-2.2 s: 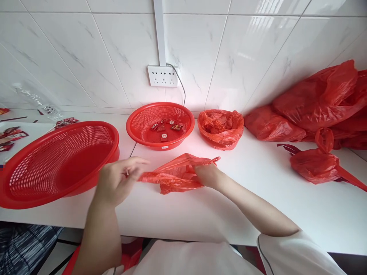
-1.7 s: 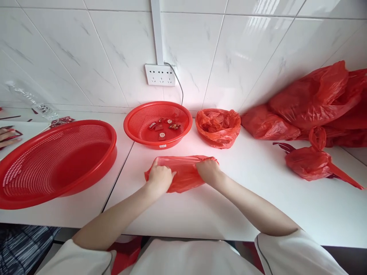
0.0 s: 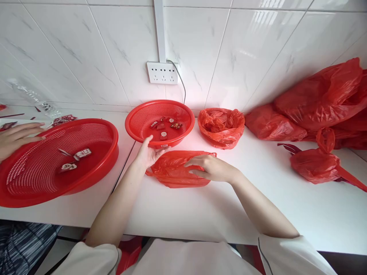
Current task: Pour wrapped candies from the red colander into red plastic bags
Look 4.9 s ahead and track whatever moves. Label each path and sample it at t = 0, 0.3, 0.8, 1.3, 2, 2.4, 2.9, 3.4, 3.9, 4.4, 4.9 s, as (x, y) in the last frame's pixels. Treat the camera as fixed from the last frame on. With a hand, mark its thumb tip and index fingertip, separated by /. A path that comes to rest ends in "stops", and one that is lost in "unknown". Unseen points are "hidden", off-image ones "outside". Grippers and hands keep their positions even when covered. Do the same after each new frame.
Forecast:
red plastic colander: (160, 124) (158, 116) (173, 114) (191, 120) (155, 107) (174, 112) (163, 111) (164, 112) (163, 112) (180, 116) (173, 113)
red candy with white label: hidden hidden (170, 146) (176, 153) (180, 166) (180, 166) (180, 166) (180, 166) hidden hidden hidden
red and gold patterned candy: hidden hidden hidden hidden (175, 136) (182, 141) (182, 150) (182, 151) (183, 170) stops
dark red patterned candy: hidden hidden hidden hidden hidden hidden (177, 139) (177, 139) (177, 139) (184, 144) (189, 138)
left hand: (157, 138)/(165, 142) (161, 147)/(162, 145) (171, 157)/(172, 151) (180, 164)/(182, 154) (164, 153)/(165, 148) (171, 158)/(175, 155) (166, 154)/(169, 153) (166, 155)/(169, 153) (167, 154)/(170, 150) (173, 160)/(175, 154) (170, 158)/(172, 156)
right hand: (193, 172)/(183, 168) (191, 160)/(181, 158) (188, 147)/(184, 145) (180, 158)/(173, 155) (188, 160)/(182, 158) (175, 168)/(173, 145) (183, 153)/(183, 142) (185, 146)/(187, 151) (182, 156)/(186, 162) (188, 144)/(186, 145) (195, 133)/(190, 135)

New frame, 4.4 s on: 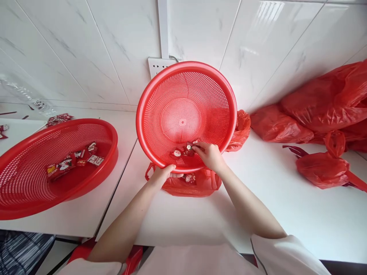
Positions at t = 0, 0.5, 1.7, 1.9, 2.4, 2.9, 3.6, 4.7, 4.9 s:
red plastic colander: (186, 118) (178, 114) (173, 114) (185, 116) (167, 112) (173, 112) (187, 111) (164, 105) (191, 112)
dark red patterned candy: (190, 149) (198, 143) (194, 180) stops
red candy with round logo: (177, 153) (177, 153) (177, 153) (183, 155) (191, 160) (179, 178) stops
small red wrapped candy: hidden hidden (182, 142) (182, 142) (182, 142) (182, 142) (188, 145) (167, 179) (167, 179)
red candy with round logo: (189, 137) (189, 137) (189, 137) (189, 137) (189, 137) (189, 137) (189, 137) (189, 137) (192, 144)
left hand: (177, 165)/(179, 158) (174, 162)/(176, 160) (174, 161)/(175, 157) (178, 165)/(179, 161) (170, 159)/(173, 158) (173, 161)/(176, 157) (178, 164)/(180, 159) (164, 158)/(166, 154) (168, 163)/(169, 163)
right hand: (193, 148)/(191, 148) (202, 137)/(196, 138) (194, 152)/(190, 151) (183, 169)/(179, 153) (191, 155)/(187, 152) (190, 154)/(183, 149) (184, 162)/(184, 145) (191, 152)/(187, 147) (191, 154)/(192, 141)

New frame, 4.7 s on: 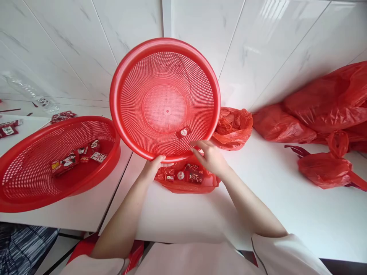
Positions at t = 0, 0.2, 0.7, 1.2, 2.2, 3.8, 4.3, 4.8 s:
red plastic colander: (166, 102) (193, 110) (173, 110) (154, 105) (283, 43) (60, 163) (48, 152) (48, 152)
red plastic colander: (58, 163) (58, 163) (58, 163) (58, 163) (48, 167) (179, 125) stops
red candy with round logo: (183, 132) (194, 142) (196, 153) (192, 169) hidden hidden hidden hidden
left hand: (166, 155)/(167, 151) (170, 160)/(171, 160) (165, 156)/(168, 155) (158, 152)/(159, 152) (107, 165)/(107, 154) unknown
right hand: (193, 149)/(189, 145) (192, 152)/(193, 139) (192, 156)/(185, 148) (189, 160)/(181, 151) (262, 127)/(281, 117) (108, 173)/(111, 160) (153, 202)/(142, 196) (223, 168)/(217, 157)

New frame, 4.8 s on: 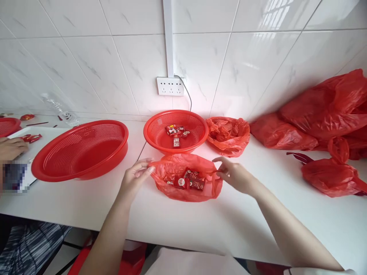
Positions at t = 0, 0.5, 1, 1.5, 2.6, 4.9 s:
red plastic bag: (186, 178) (202, 169) (198, 172) (190, 166) (219, 155) (320, 155)
left hand: (152, 168)/(153, 166) (196, 151)/(196, 129) (197, 132)/(202, 142) (187, 152)/(203, 148) (174, 152)/(173, 154) (185, 168)/(187, 168)
right hand: (220, 171)/(214, 161) (219, 134)/(213, 126) (210, 143)/(207, 137) (210, 138)/(204, 134) (263, 132)/(270, 131) (260, 115)/(246, 107)

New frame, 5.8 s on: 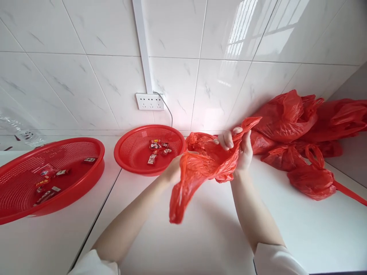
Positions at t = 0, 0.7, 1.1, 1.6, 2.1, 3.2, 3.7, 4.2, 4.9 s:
red plastic bag: (205, 163) (178, 195) (163, 219) (148, 206) (169, 216) (165, 222) (172, 223) (173, 206) (167, 206)
left hand: (195, 153)/(199, 155) (149, 191)/(154, 191) (167, 192)/(157, 208) (126, 184)/(128, 186) (162, 200)/(159, 206) (159, 234)/(161, 252) (169, 209)/(165, 215) (158, 216)/(174, 193) (158, 212)/(171, 190)
right hand: (249, 131)/(227, 130) (204, 156)/(204, 157) (191, 170)/(187, 160) (173, 206)/(174, 194) (187, 197)/(193, 199) unknown

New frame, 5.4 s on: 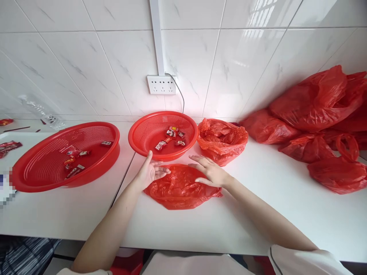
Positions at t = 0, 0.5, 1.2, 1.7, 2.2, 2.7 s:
red plastic colander: (163, 135) (168, 130) (179, 129) (187, 129) (168, 126) (188, 121)
red and white wrapped candy: (181, 143) (181, 143) (195, 157) (189, 163) (189, 181) hidden
red candy with white label: (161, 145) (161, 145) (161, 145) (161, 145) (161, 145) (188, 168)
left hand: (157, 154)/(165, 163) (168, 165)/(174, 162) unknown
right hand: (195, 182)/(189, 166) (185, 170)/(181, 164) (188, 177)/(190, 160) (190, 178)/(187, 165) (190, 179)/(186, 166) (187, 176)/(183, 166)

